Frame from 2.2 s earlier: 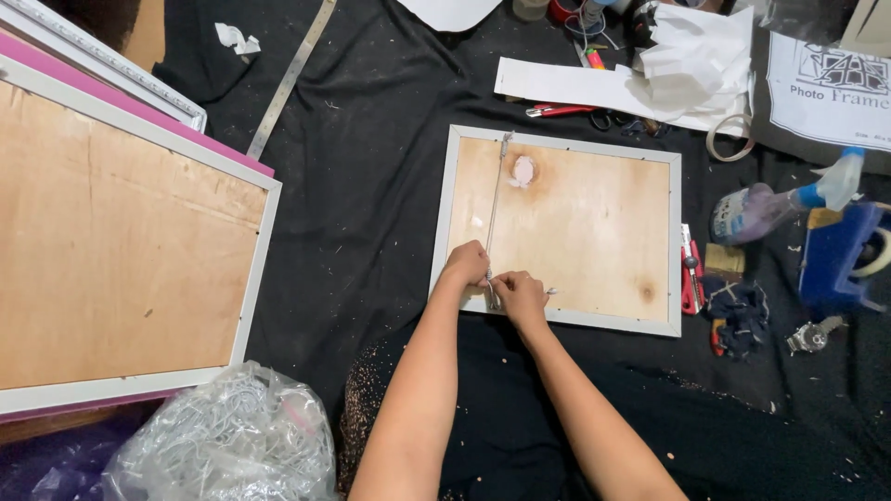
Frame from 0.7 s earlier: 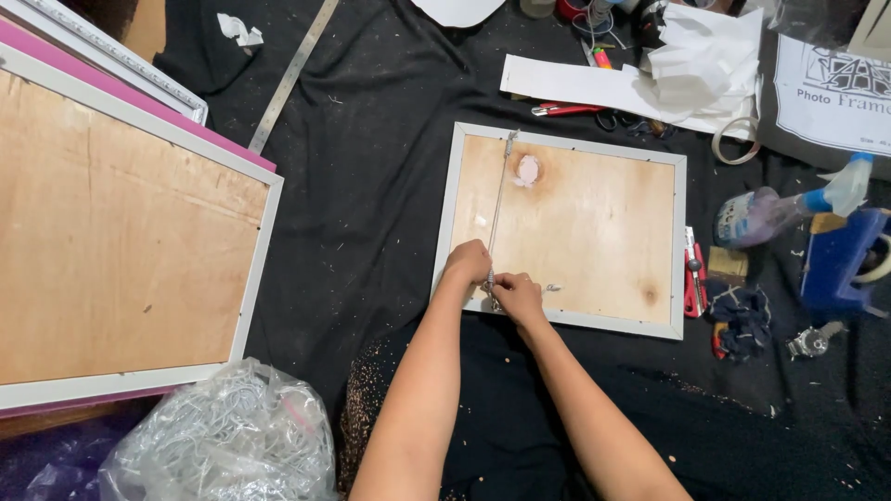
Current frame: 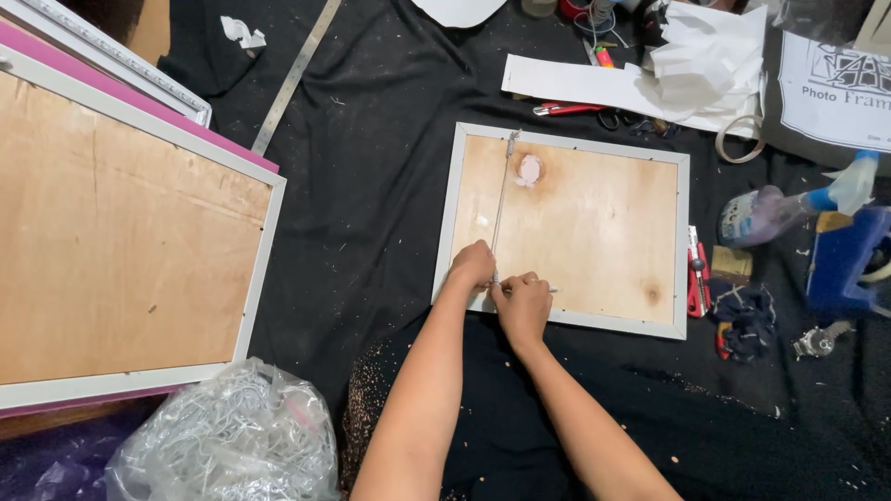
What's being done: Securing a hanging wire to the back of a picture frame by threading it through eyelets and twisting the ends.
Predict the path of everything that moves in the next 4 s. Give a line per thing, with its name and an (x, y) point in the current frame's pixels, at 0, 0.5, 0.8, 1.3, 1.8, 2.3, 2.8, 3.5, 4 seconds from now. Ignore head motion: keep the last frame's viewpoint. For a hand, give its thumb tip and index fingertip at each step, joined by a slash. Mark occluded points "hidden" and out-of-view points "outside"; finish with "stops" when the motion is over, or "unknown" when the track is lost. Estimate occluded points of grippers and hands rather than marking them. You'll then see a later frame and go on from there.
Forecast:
right hand: (497, 290)/(503, 293) (526, 277)/(523, 286) (541, 278)/(547, 274) (499, 285)/(507, 286) (494, 289)/(492, 286) (490, 289)/(496, 292) (494, 290)/(505, 291) (503, 284)/(504, 293) (503, 282)/(499, 290)

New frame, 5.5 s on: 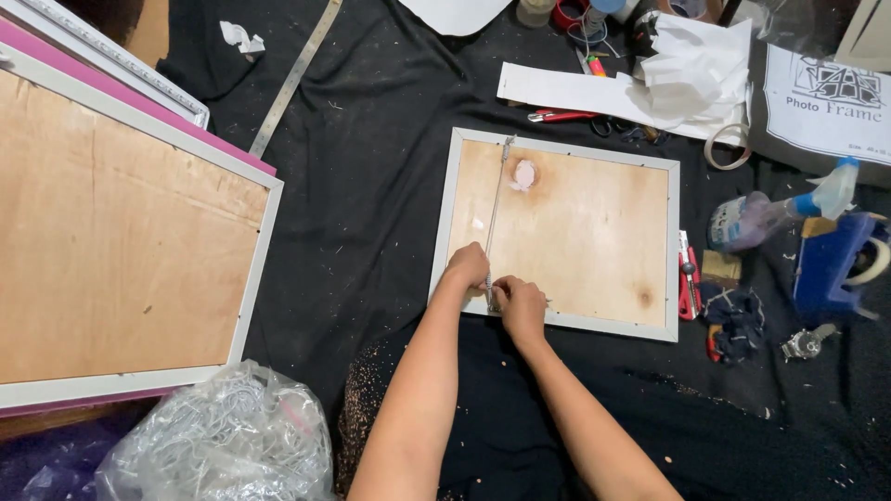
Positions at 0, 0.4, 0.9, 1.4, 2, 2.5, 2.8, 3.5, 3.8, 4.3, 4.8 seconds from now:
right hand: (495, 289)/(497, 290) (489, 290)/(486, 291) (481, 298)/(490, 297) (491, 299)/(498, 300) (494, 288)/(492, 298) (536, 281)/(541, 290) (517, 284)/(519, 278) (492, 293)/(499, 293) (488, 293)/(489, 294) (480, 302)/(490, 297) (490, 297)/(497, 297)

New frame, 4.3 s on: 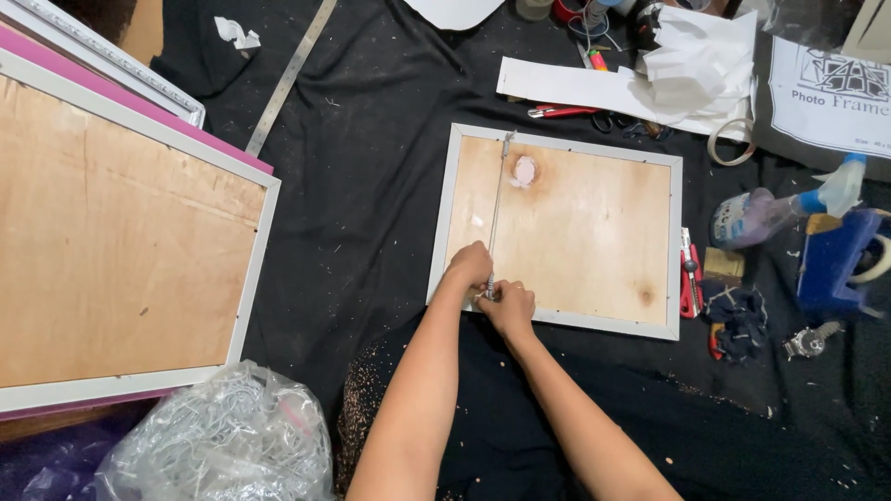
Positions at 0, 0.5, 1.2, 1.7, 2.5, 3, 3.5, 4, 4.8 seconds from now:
right hand: (479, 301)/(490, 296) (489, 295)/(497, 295) (518, 289)/(525, 297) (496, 293)/(501, 292) (491, 292)/(489, 291) (484, 294)/(492, 296) (494, 292)/(496, 297) (505, 291)/(509, 285) (496, 291)/(503, 291)

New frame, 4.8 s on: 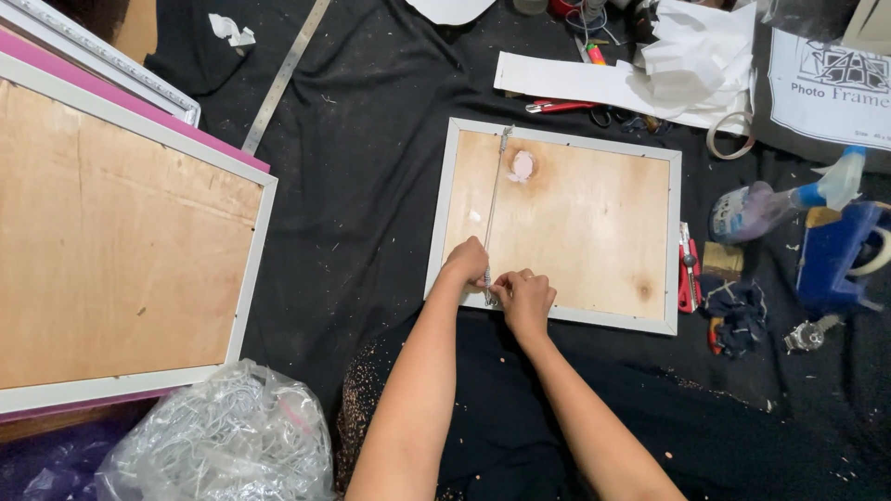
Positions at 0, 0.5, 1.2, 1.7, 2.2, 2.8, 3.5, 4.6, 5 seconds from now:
left hand: (483, 258)/(482, 260) (485, 258)/(483, 257) (493, 266)/(489, 270) (490, 286)/(486, 285) (494, 290)/(485, 291) (493, 288)/(486, 287) (490, 278)/(486, 277) stops
right hand: (493, 288)/(501, 289) (480, 296)/(490, 291) (487, 290)/(492, 290) (490, 291)/(493, 296) (486, 298)/(491, 293) (490, 295)/(495, 297) (472, 298)/(484, 299) (491, 286)/(498, 281) (482, 290)/(491, 290)

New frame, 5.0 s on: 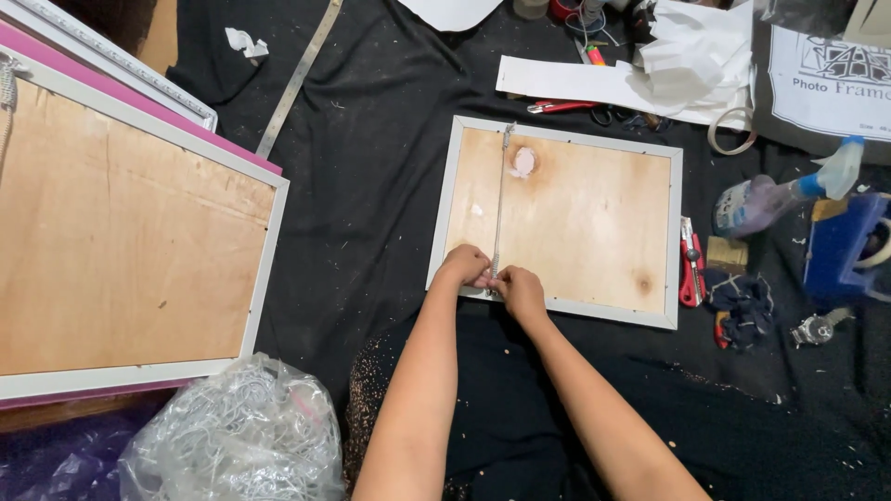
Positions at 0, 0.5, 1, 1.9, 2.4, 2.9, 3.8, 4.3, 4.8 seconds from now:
right hand: (489, 283)/(497, 282) (487, 276)/(494, 277) (490, 264)/(491, 265) (490, 271)/(499, 265) (490, 268)/(491, 268) (493, 272)/(489, 269) (489, 278)/(489, 276) stops

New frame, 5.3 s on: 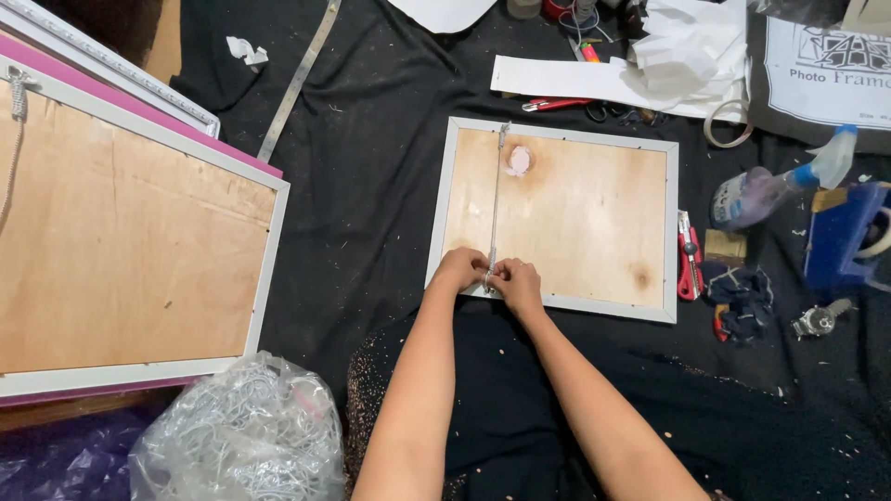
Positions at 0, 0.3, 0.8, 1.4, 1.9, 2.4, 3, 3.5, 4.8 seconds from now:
gray braided hanging cord: (496, 212) (492, 211) (492, 212) (490, 212) (491, 212) (492, 209) (485, 208) (475, 205) (468, 198)
left hand: (483, 277)/(488, 269) (484, 283)/(486, 274) (481, 276)/(481, 277) (474, 270)/(478, 267) (478, 269)/(480, 259) (481, 241)/(485, 242) (486, 220)/(485, 221) (479, 207)/(481, 209) (458, 231)/(423, 223)
right hand: (486, 279)/(494, 277) (485, 278)/(505, 273) (485, 282)/(492, 277) (494, 275)/(490, 270) (488, 242)/(483, 244) (484, 248)/(484, 245) (482, 252)/(482, 252) (488, 264)/(484, 262) (648, 267)/(647, 262)

